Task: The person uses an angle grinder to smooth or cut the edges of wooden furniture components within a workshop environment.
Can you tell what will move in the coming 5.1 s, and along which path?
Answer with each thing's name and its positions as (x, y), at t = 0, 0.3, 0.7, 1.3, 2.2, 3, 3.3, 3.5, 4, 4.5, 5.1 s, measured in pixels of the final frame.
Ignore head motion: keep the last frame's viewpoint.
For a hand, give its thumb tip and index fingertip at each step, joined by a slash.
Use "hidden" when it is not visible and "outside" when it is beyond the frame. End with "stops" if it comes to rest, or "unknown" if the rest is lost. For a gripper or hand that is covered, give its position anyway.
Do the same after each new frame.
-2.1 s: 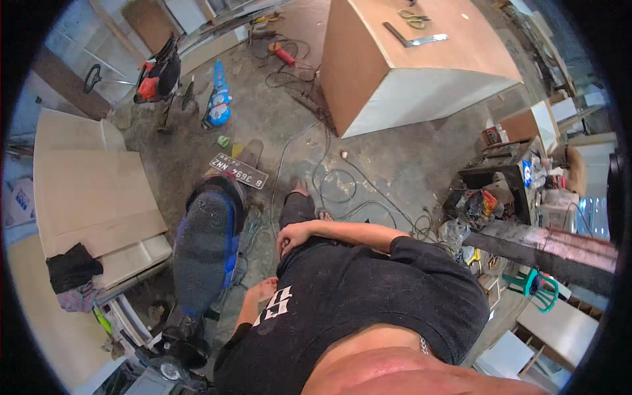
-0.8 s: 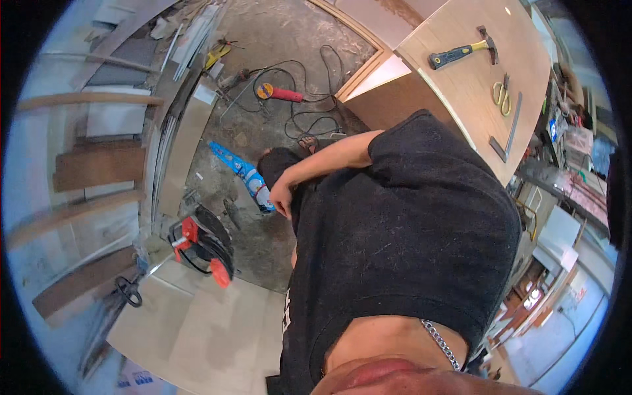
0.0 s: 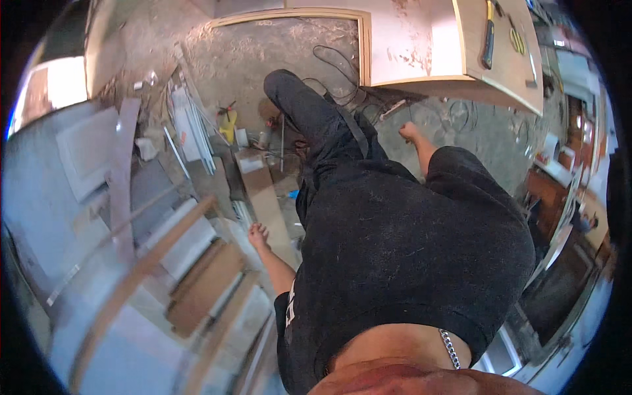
left hand: (253, 221)/(252, 220) (233, 163)/(236, 164) (177, 29)/(179, 29) (220, 17)/(223, 24) (242, 2)/(246, 2) (203, 7)/(208, 13) (163, 11)/(167, 17) (154, 14)/(157, 20) (169, 9)/(170, 15) outside (306, 10)/(307, 12)
right hand: (394, 128)/(396, 130) (325, 96)/(326, 101) outside/(337, 2) (244, 30)/(251, 36) (259, 20)/(263, 21) (262, 101)/(256, 98) (242, 88)/(240, 88) (235, 82)/(238, 84) (228, 94)/(231, 97) (294, 69)/(297, 74) (290, 32)/(288, 31)

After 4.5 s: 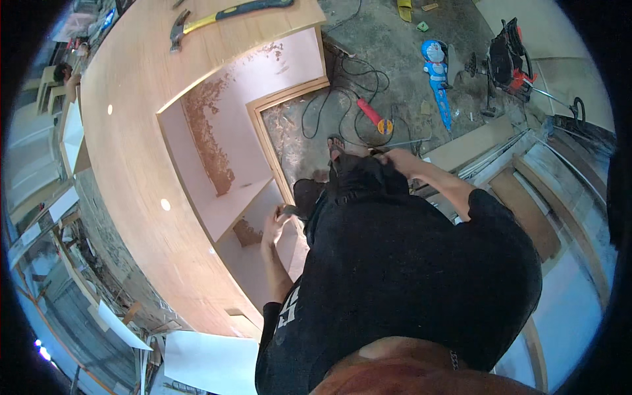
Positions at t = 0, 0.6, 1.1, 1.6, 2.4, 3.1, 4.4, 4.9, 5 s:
left hand: (292, 217)/(295, 214) (308, 176)/(305, 172) (236, 153)/(229, 150) (235, 152)/(229, 147) (257, 149)/(245, 148) (268, 129)/(265, 134) (300, 80)/(302, 77) (307, 76)/(315, 75) (310, 74)/(319, 73)
right hand: (376, 171)/(374, 164) (336, 182)/(330, 181) (281, 164)/(276, 163) (296, 163)/(291, 155) (311, 189)/(313, 194) (323, 184)/(326, 185) (371, 108)/(368, 116) (366, 107)/(364, 117) (361, 107)/(360, 118)

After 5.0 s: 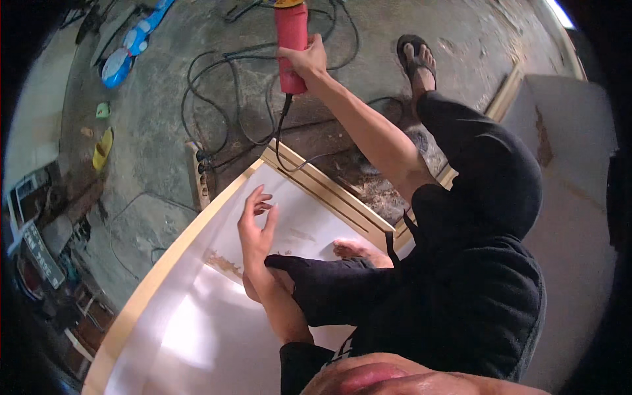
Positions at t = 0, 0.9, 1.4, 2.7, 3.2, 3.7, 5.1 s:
red angle grinder: (291, 41) (358, 114) (368, 190) (409, 137) (368, 166) (356, 137) (312, 164)
left hand: (280, 206)/(266, 186) (316, 219)/(304, 194) (370, 222)/(342, 174) (407, 189)/(401, 181) (376, 191)/(360, 196) (363, 177)/(343, 177) (352, 166)/(323, 158)
right hand: (279, 50)/(303, 42) (333, 132)/(364, 106) (347, 212)/(388, 159) (399, 92)/(375, 90) (363, 116)/(350, 117) (347, 100)/(364, 78) (294, 162)/(284, 123)

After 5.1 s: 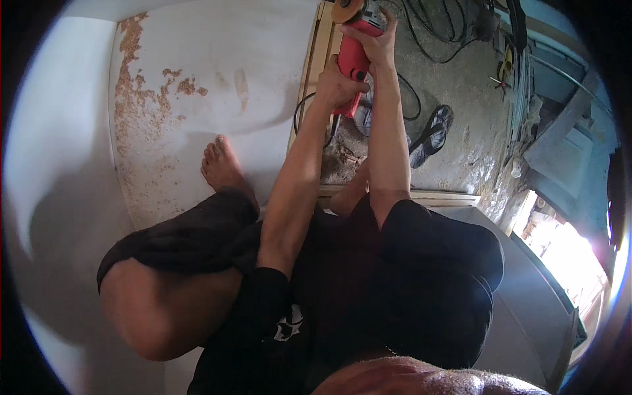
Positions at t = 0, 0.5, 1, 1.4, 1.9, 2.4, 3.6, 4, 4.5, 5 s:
red angle grinder: (354, 49) (350, 46) (346, 45) stops
left hand: (368, 90)/(346, 63) (363, 87)/(333, 61) (359, 84)/(333, 66) (358, 83)/(332, 65) (360, 82)/(337, 65) (360, 80)/(339, 64) stops
right hand: (347, 30)/(378, 12) (343, 27)/(372, 12) (338, 26)/(365, 9) (332, 27)/(359, 10) (332, 23)/(355, 6) (333, 22)/(358, 3) (331, 21)/(355, 2) (329, 21)/(353, 2) (329, 24)/(365, 6) (328, 22)/(357, 2)

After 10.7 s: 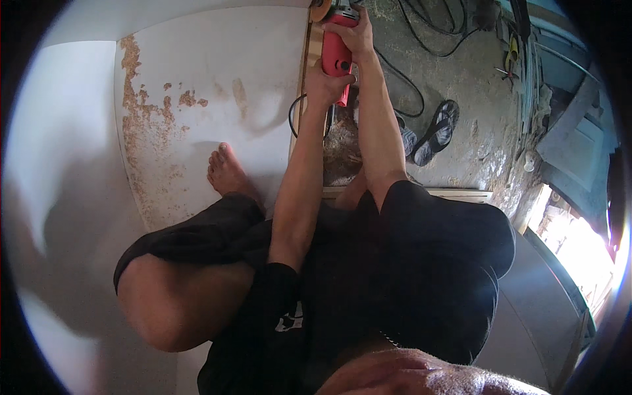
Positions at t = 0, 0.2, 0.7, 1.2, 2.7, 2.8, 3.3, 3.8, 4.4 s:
left hand: (356, 80)/(331, 62) (357, 79)/(333, 62) (354, 79)/(332, 63) (357, 79)/(333, 63) (354, 87)/(333, 72) (354, 86)/(333, 72) (357, 90)/(337, 76) (356, 91)/(334, 75) (353, 85)/(331, 72)
right hand: (324, 23)/(349, 4) (325, 23)/(350, 3) (323, 23)/(346, 4) (322, 24)/(346, 3) (320, 36)/(343, 13) (320, 36)/(344, 13) (323, 38)/(348, 15) (322, 38)/(347, 13) (321, 33)/(346, 9)

